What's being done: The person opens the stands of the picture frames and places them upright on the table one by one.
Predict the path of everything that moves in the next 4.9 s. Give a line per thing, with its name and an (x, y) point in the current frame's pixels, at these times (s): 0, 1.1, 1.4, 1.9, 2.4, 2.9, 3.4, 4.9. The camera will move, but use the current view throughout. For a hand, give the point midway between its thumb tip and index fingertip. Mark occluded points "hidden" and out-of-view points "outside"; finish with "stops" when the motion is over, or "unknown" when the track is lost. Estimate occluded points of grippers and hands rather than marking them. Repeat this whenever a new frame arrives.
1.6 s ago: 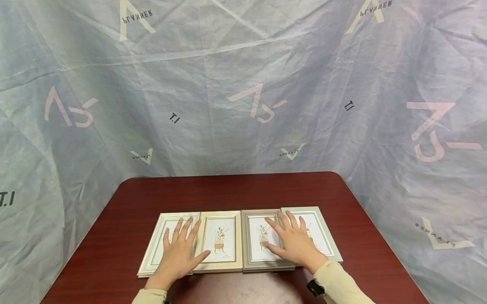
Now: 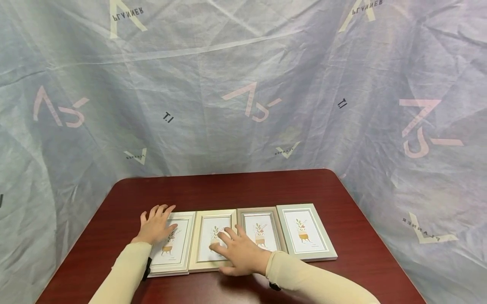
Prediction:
white picture frame: (166, 241) (165, 246) (164, 247) (162, 247) (159, 249) (156, 251) (152, 246) (199, 230)
left hand: (175, 216) (169, 219) (170, 221) (165, 217) (157, 217) (153, 223) (151, 214) (203, 200)
right hand: (215, 259) (216, 263) (218, 260) (225, 248) (243, 231) (254, 226) (256, 226) (266, 205)

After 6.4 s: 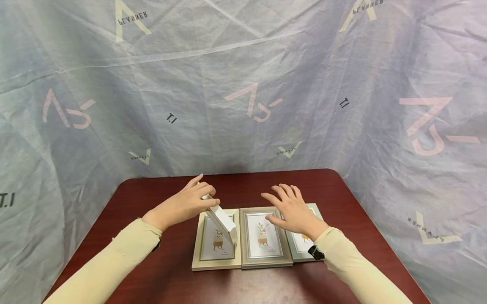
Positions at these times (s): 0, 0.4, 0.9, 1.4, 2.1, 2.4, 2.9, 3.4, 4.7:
white picture frame: (218, 220) (223, 221) (233, 223) (240, 226) stops
left hand: (211, 206) (208, 206) (212, 210) (218, 214) stops
right hand: (265, 206) (263, 208) (258, 214) (254, 220) (250, 221) (250, 221) (251, 220) (253, 220) (255, 217)

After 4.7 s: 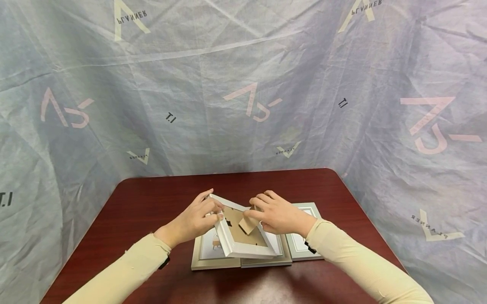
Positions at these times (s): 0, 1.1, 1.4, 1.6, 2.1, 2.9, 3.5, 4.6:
white picture frame: (241, 229) (225, 222) (222, 221) (219, 219) (213, 218) stops
left hand: (220, 217) (214, 205) (214, 204) (214, 203) (211, 201) (211, 199) (213, 197) (211, 195)
right hand: (255, 217) (269, 208) (273, 206) (274, 207) (277, 207) (273, 209) (255, 213) (240, 216)

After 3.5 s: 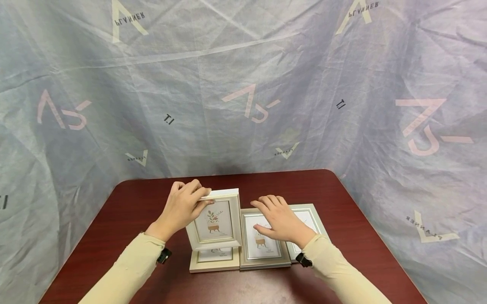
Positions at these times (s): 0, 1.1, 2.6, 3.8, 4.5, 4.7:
white picture frame: (213, 220) (211, 221) (167, 222) (145, 238) (144, 243) (145, 243)
left hand: (212, 199) (209, 197) (159, 199) (130, 214) (130, 219) (130, 219)
right hand: (253, 215) (239, 218) (194, 207) (170, 220) (170, 226) (170, 226)

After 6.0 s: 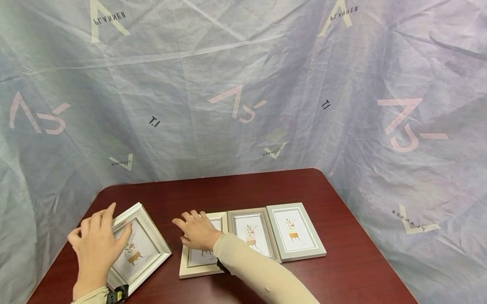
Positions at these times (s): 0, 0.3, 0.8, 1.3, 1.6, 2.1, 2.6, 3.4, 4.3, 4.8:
left hand: (120, 215) (135, 210) (162, 206) (190, 212) (201, 217) (206, 220) (206, 217) (207, 218) (204, 220) (202, 221)
right hand: (176, 230) (189, 226) (214, 219) (233, 216) (241, 216) (247, 219) (245, 220) (238, 220) (229, 230) (236, 225)

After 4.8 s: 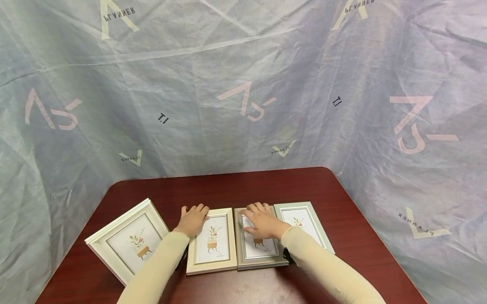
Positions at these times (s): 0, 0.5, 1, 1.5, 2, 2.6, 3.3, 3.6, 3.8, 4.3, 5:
cream picture frame: (212, 239) (211, 235) (211, 234) (209, 235) (207, 228) (211, 219) (213, 218) (213, 218) (215, 218) (220, 218) (229, 217)
left hand: (209, 217) (207, 210) (206, 206) (204, 206) (203, 197) (207, 191) (213, 195) (215, 199) (217, 200) (217, 207) (213, 203)
right hand: (242, 222) (250, 215) (258, 210) (262, 210) (266, 206) (272, 201) (270, 205) stops

